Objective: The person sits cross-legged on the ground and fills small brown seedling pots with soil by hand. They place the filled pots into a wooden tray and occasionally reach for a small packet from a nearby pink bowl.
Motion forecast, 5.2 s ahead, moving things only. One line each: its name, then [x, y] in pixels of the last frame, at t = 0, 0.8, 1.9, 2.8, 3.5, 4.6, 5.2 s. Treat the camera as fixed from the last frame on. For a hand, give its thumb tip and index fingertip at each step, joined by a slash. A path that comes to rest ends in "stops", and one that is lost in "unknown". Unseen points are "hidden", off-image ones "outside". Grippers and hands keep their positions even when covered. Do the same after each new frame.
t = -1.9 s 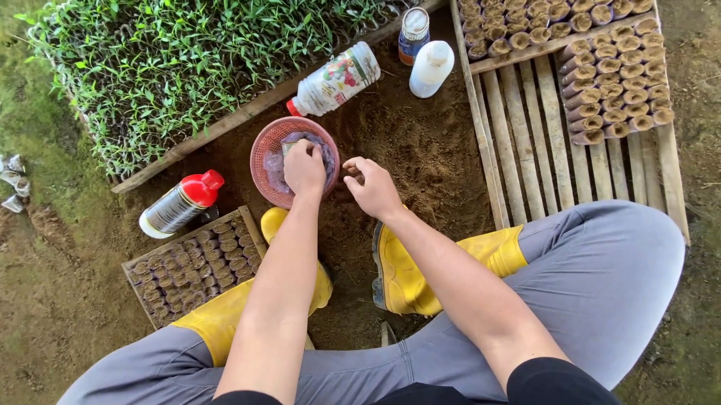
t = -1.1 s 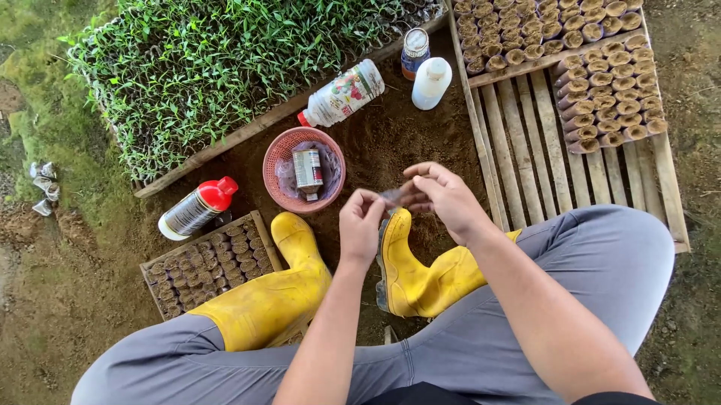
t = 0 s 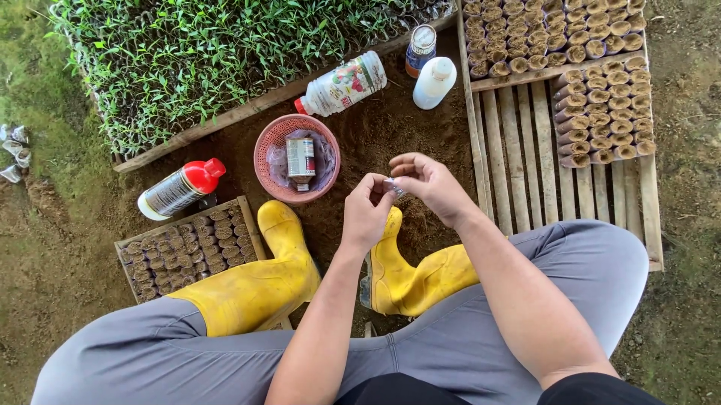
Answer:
small translucent plastic seedling bag: [391, 186] [389, 184] [394, 191] [392, 185] [391, 182] [369, 170] [365, 177]
left hand: [393, 193]/[393, 186] [387, 189]/[388, 188] [391, 186]/[396, 188] [385, 182]/[390, 183] [383, 181]/[390, 181] [377, 190]/[370, 170] [372, 193]/[365, 174]
right hand: [396, 183]/[388, 163] [390, 181]/[389, 179] [400, 182]/[390, 183] [398, 183]/[393, 183] [398, 182]/[394, 183] [405, 197]/[419, 172] [404, 248]/[379, 194]

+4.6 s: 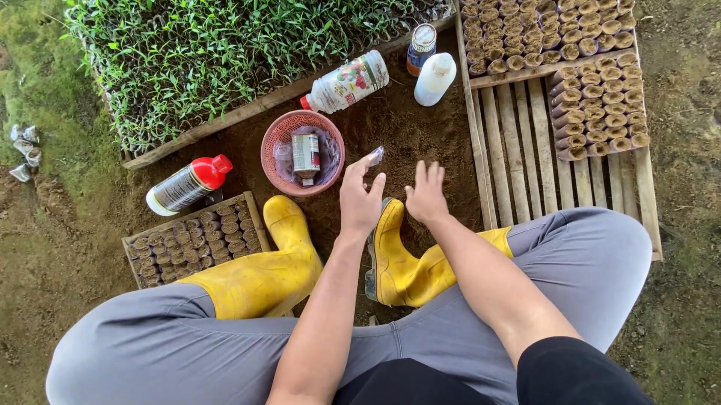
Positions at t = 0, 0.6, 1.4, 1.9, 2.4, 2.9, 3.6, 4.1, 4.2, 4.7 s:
small translucent plastic seedling bag: [374, 156] [370, 162] [340, 156] [346, 155] [351, 153] [338, 154] stops
left hand: [382, 175]/[375, 156] [378, 177]/[370, 160] [345, 173]/[337, 155] [351, 173]/[347, 155] [354, 169]/[351, 152] [342, 168]/[337, 150] stops
right hand: [409, 187]/[422, 162] [407, 238]/[383, 184] [369, 186]/[361, 188] [363, 186]/[363, 191] [362, 205]/[362, 202] [364, 247]/[345, 236] [385, 238]/[364, 237] [387, 184]/[358, 176] [378, 209]/[347, 207] [359, 191]/[355, 174]

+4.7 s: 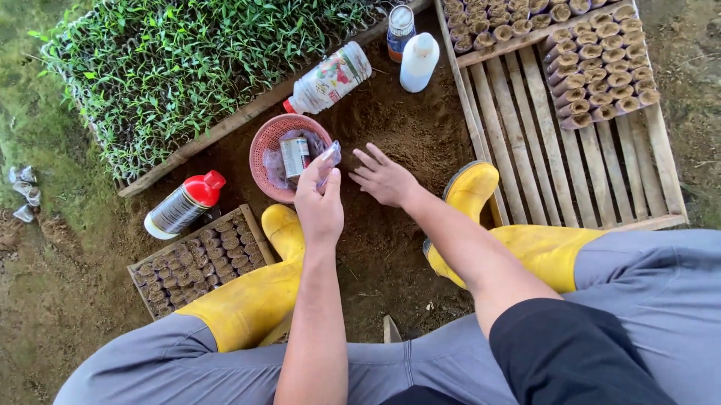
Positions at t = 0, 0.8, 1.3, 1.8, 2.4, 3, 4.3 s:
small translucent plastic seedling bag: [331, 155] [356, 146] [388, 158] [398, 168] [378, 163] [393, 151] [406, 163]
left hand: [335, 169]/[330, 152] [380, 175]/[349, 140] [400, 185]/[394, 155] [401, 207]/[400, 170] [387, 201]/[385, 165] [394, 175]/[386, 144] [402, 184]/[405, 178]
right hand: [356, 190]/[350, 174] [407, 174]/[402, 160] [418, 173]/[414, 156] [414, 171]/[410, 153] [389, 165]/[383, 156] [420, 145]/[410, 141] [407, 155]/[406, 151]

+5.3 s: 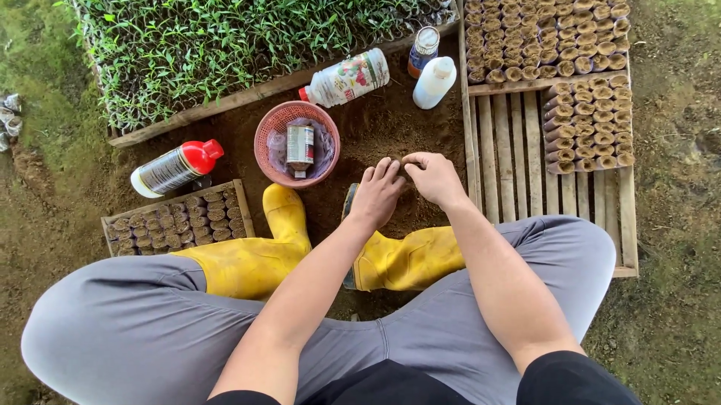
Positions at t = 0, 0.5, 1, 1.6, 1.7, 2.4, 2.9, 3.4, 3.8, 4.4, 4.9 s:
small translucent plastic seedling bag: [401, 172] [399, 172] [396, 172] [398, 178] [398, 180] [401, 188] [406, 179] [412, 181] [417, 177] stops
left hand: [397, 190]/[400, 186] [391, 189]/[401, 176] [388, 194]/[395, 182] [399, 198]/[406, 182] [400, 198]/[408, 183] [370, 172]/[407, 168] [373, 163]/[413, 159] [383, 163]/[419, 157] [390, 161]/[420, 151] [396, 162]/[423, 150] [396, 167]/[411, 154]
right hand: [408, 165]/[403, 159] [403, 194]/[409, 170] [410, 169]/[403, 162] [407, 174]/[404, 167] [410, 172]/[407, 170] [414, 195]/[412, 192] [414, 177]/[415, 171] [416, 180]/[421, 166] [421, 178]/[425, 161] [422, 177]/[427, 158] [420, 171]/[428, 152]

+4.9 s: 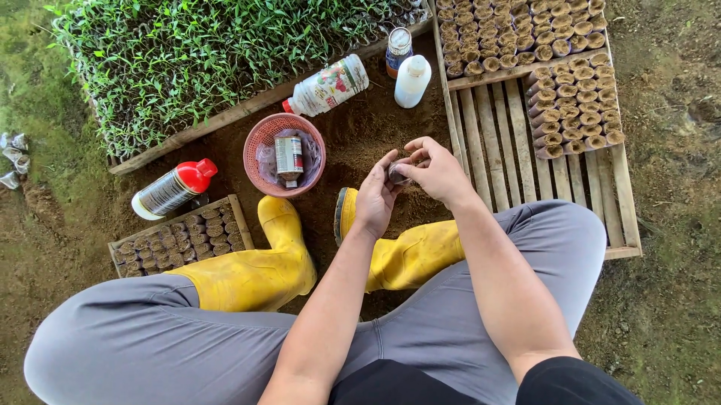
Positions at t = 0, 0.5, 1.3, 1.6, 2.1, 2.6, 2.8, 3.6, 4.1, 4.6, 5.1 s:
small translucent plastic seedling bag: [398, 172] [395, 175] [403, 177] [397, 181] [399, 181] [378, 180] [373, 177] [378, 179] [386, 185] [386, 182] [389, 179]
left hand: [378, 167]/[392, 152] [382, 166]/[396, 156] [396, 170]/[398, 153] [408, 196]/[402, 155] [410, 191]/[411, 167] [394, 180]/[387, 168] [390, 178]/[379, 162] [386, 195]/[378, 161] [399, 193]/[395, 163] [401, 192]/[395, 163] [405, 190]/[396, 156]
right hand: [400, 168]/[406, 149] [396, 178]/[397, 155] [401, 176]/[403, 169] [400, 173]/[405, 169] [395, 184]/[402, 167] [402, 165]/[402, 158] [396, 179]/[393, 160] [399, 172]/[396, 163] [393, 182]/[382, 173] [393, 174]/[385, 167] [388, 179]/[392, 163]

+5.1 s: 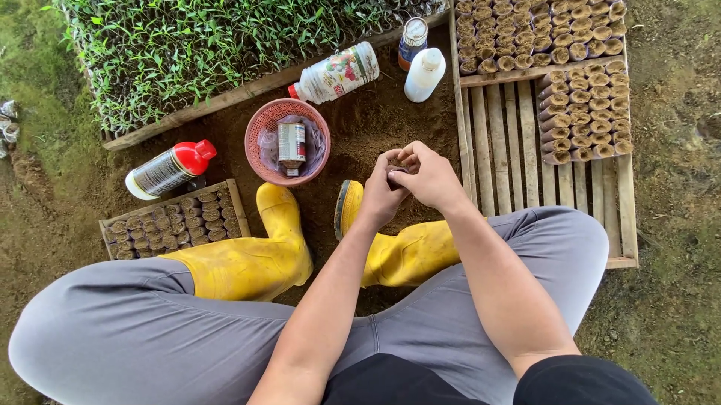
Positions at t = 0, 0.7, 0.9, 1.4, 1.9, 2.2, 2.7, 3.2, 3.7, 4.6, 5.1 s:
small translucent plastic seedling bag: [395, 177] [395, 176] [399, 176] [395, 177] [381, 163] [380, 165] [376, 166] [382, 174] [381, 177] [388, 176] [398, 172]
left hand: [411, 189]/[403, 154] [417, 186]/[414, 166] [419, 189]/[416, 163] [417, 184]/[412, 161] [397, 166]/[388, 150] [396, 168]/[387, 150] [389, 170]/[382, 153] [395, 180]/[391, 160] [394, 183]/[393, 161] [401, 181]/[399, 162] [399, 178]/[395, 162]
right hand: [395, 177]/[399, 161] [399, 175]/[403, 151] [399, 179]/[401, 153] [395, 174]/[401, 154] [404, 170]/[409, 160] [392, 194]/[396, 172] [403, 165]/[401, 160] [396, 170]/[387, 159] [403, 175]/[389, 168] [392, 170]/[398, 150] [395, 162]/[397, 152]

